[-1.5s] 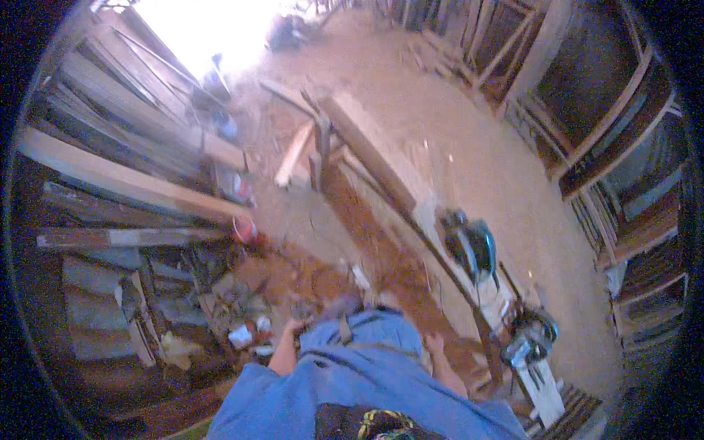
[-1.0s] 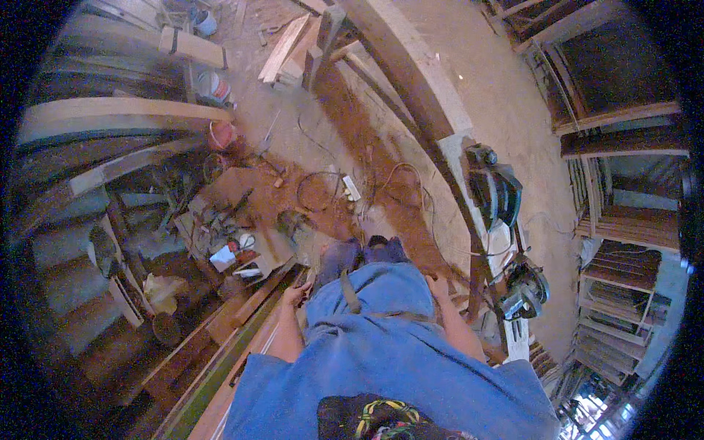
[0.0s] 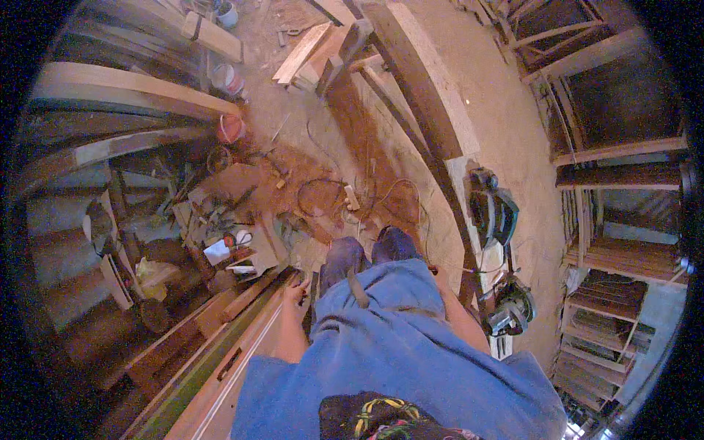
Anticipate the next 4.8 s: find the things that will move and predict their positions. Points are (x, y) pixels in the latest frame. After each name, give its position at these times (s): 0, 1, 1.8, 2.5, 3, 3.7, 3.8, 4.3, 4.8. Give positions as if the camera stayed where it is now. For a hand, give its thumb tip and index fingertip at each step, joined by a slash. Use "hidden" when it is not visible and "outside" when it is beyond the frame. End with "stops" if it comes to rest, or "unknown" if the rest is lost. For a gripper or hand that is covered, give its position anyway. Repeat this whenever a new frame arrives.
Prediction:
teal and black electric planer: (492, 211) (492, 211) (492, 211) (484, 213) (497, 128) (418, 15) (416, 14) (409, 9) outside
metal try square: (297, 279) (306, 294) (304, 194) outside (390, 1) (390, 5) (393, 4) (391, 6) (312, 17)
thick squared wooden beam: (427, 79) (427, 79) (405, 51) (390, 54) stops
left hand: (309, 279)/(306, 285) (305, 281)/(307, 289) (294, 192)/(289, 206) (351, 24)/(347, 24) (365, 10)/(362, 9) (367, 12)/(370, 9) (369, 13)/(370, 9) (368, 11)/(369, 8) (315, 48)/(309, 53)
right hand: (424, 270)/(428, 267) (465, 188)/(478, 180) (432, 121)/(455, 105) (490, 240)/(495, 232) (503, 148)/(511, 151) (436, 21)/(431, 33) (434, 19)/(429, 33) (428, 14)/(424, 28) outside

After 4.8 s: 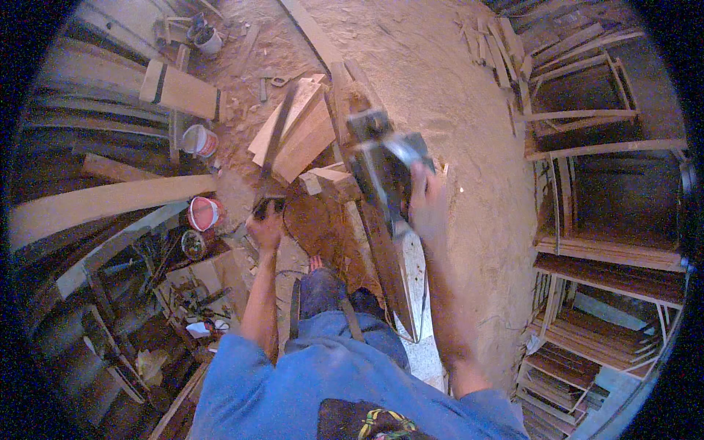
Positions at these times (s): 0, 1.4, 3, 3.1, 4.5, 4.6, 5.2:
teal and black electric planer: (388, 167) (437, 355) (391, 131) (391, 128) (416, 207) (414, 216) (379, 114)
metal try square: (277, 141) (295, 291) (273, 261) (273, 248) (397, 128) (396, 127) (288, 113)
left hand: (277, 204)/(271, 205) (294, 324)/(287, 323) (278, 293)/(274, 293) (277, 281)/(273, 280) (358, 142)/(364, 132) (359, 142)/(365, 132) (283, 170)/(279, 172)
right hand: (416, 165)/(407, 175) (460, 371)/(445, 372) (421, 107)/(412, 121) (421, 102)/(413, 117) (444, 226)/(428, 240) (444, 235)/(428, 248) (406, 88)/(399, 107)

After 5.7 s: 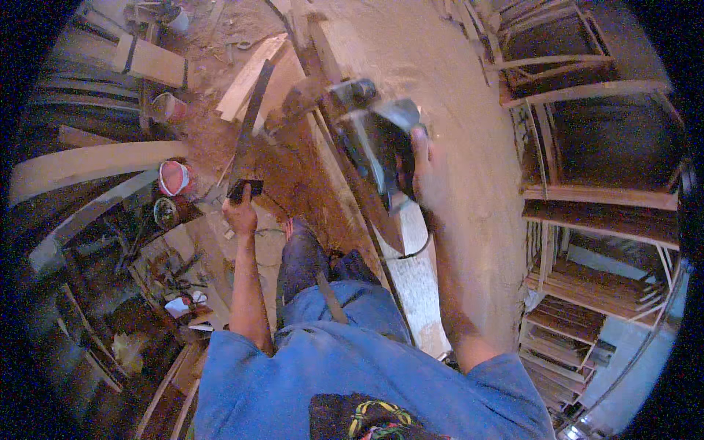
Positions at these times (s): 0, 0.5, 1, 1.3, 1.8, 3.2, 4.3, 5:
teal and black electric planer: (376, 137) (431, 287) (398, 195) (342, 65) (341, 54) (329, 23) (424, 243) (443, 266)
metal try square: (250, 126) (276, 170) (244, 184) (232, 188) (268, 42) (249, 44) (261, 158) (339, 169)
left hand: (249, 185)/(245, 188) (267, 232)/(263, 233) (247, 238)/(244, 238) (240, 240)/(235, 243) (250, 93)/(247, 92) (242, 100)/(232, 103) (251, 232)/(244, 230) (299, 228)/(295, 219)
right hand: (415, 131)/(400, 154) (461, 312)/(446, 310) (442, 193)/(421, 198) (395, 86)/(383, 101) (371, 30)/(363, 52) outside/(355, 11) (453, 266)/(443, 266) (479, 283)/(464, 282)

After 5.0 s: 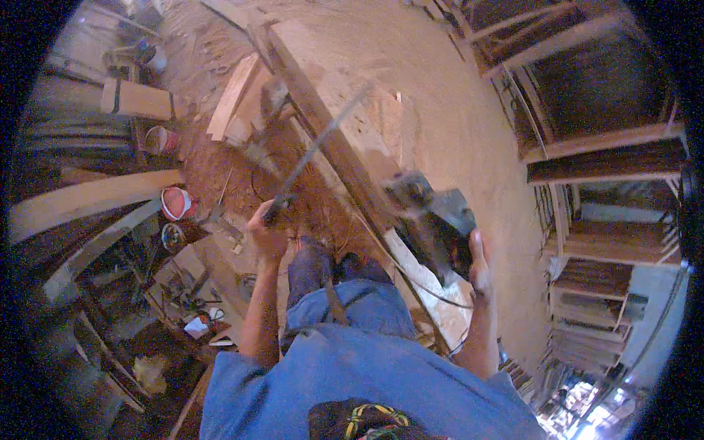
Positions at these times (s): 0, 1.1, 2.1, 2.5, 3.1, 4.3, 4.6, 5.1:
teal and black electric planer: (432, 223) (441, 265) (407, 189) (360, 103) (291, 17) (334, 67) (330, 63) (320, 53)
metal try square: (313, 148) (394, 188) (243, 246) (246, 210) (224, 44) (310, 41) (297, 37) (255, 36)
left hand: (285, 208)/(281, 201) (365, 208)/(362, 203) (257, 277)/(254, 281) (258, 250)/(252, 256) (223, 95)/(221, 100) (279, 66)/(283, 58) (273, 66)/(269, 64) (256, 71)/(251, 76)
right hand: (473, 233)/(459, 237) (457, 285)/(453, 276) (440, 188)/(427, 202) (387, 84)/(381, 101) outside/(307, 7) (369, 61)/(361, 87) (357, 52)/(351, 70) (341, 24)/(338, 45)

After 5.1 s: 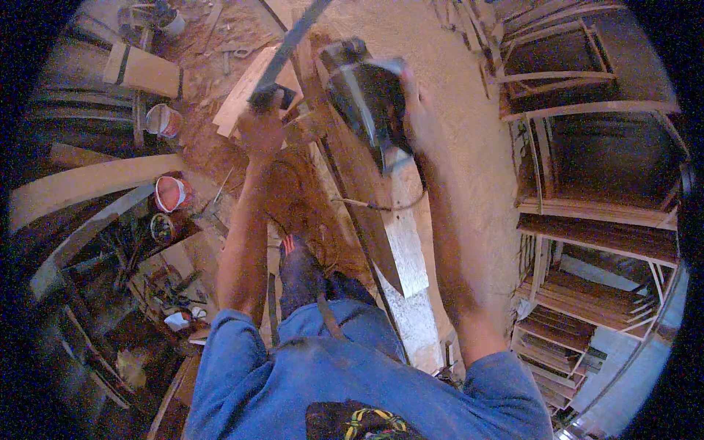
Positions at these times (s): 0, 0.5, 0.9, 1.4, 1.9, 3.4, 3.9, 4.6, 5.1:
teal and black electric planer: (367, 97) (422, 281) (431, 308) (427, 285) (383, 141) (440, 319) (425, 303) (426, 298) (415, 248)
metal try square: (288, 46) (380, 209) (386, 213) (392, 211) (293, 161) (397, 268) (346, 211) (265, 287) (266, 291)
left hand: (282, 94)/(274, 96) (363, 217)/(363, 210) (362, 225)/(360, 220) (364, 225)/(360, 218) (293, 224)/(287, 219) (380, 277)/(380, 268) (325, 267)/(320, 265) (265, 311)/(262, 313) (269, 306)/(263, 304)
right hand: (405, 72)/(389, 88) (448, 305)/(442, 306) (459, 327)/(445, 328) (455, 304)/(443, 295) (413, 115)/(404, 124) (458, 343)/(448, 329) (444, 326)/(436, 311) (452, 314)/(438, 309) (448, 251)/(432, 247)

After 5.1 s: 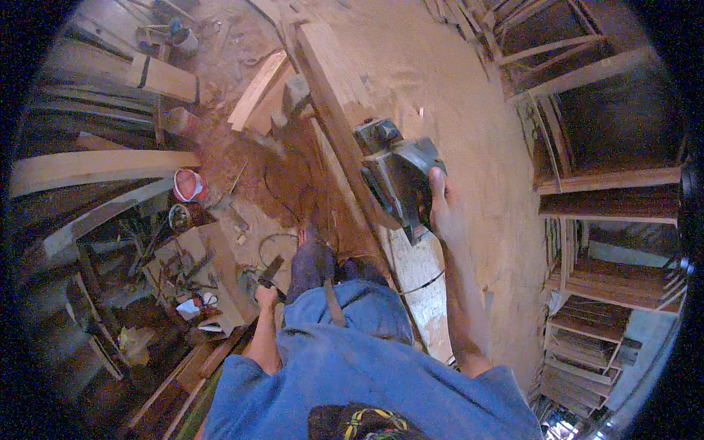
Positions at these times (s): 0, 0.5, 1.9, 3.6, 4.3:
teal and black electric planer: (400, 176) (361, 98) (469, 254) (420, 278) (422, 280)
metal try square: (271, 273) (280, 286) (304, 182) (298, 98) (298, 90)
thick squared wooden beam: (343, 104) (343, 104) (343, 104) (385, 87) (384, 87)
left hand: (273, 287)/(268, 288) (283, 295)/(277, 294) (347, 219)/(325, 207) (367, 107)/(316, 84) (370, 97)/(320, 78)
right hand: (434, 171)/(421, 179) (386, 72)/(389, 93) (494, 268)/(486, 267) (448, 291)/(436, 291) (448, 290)/(437, 291)

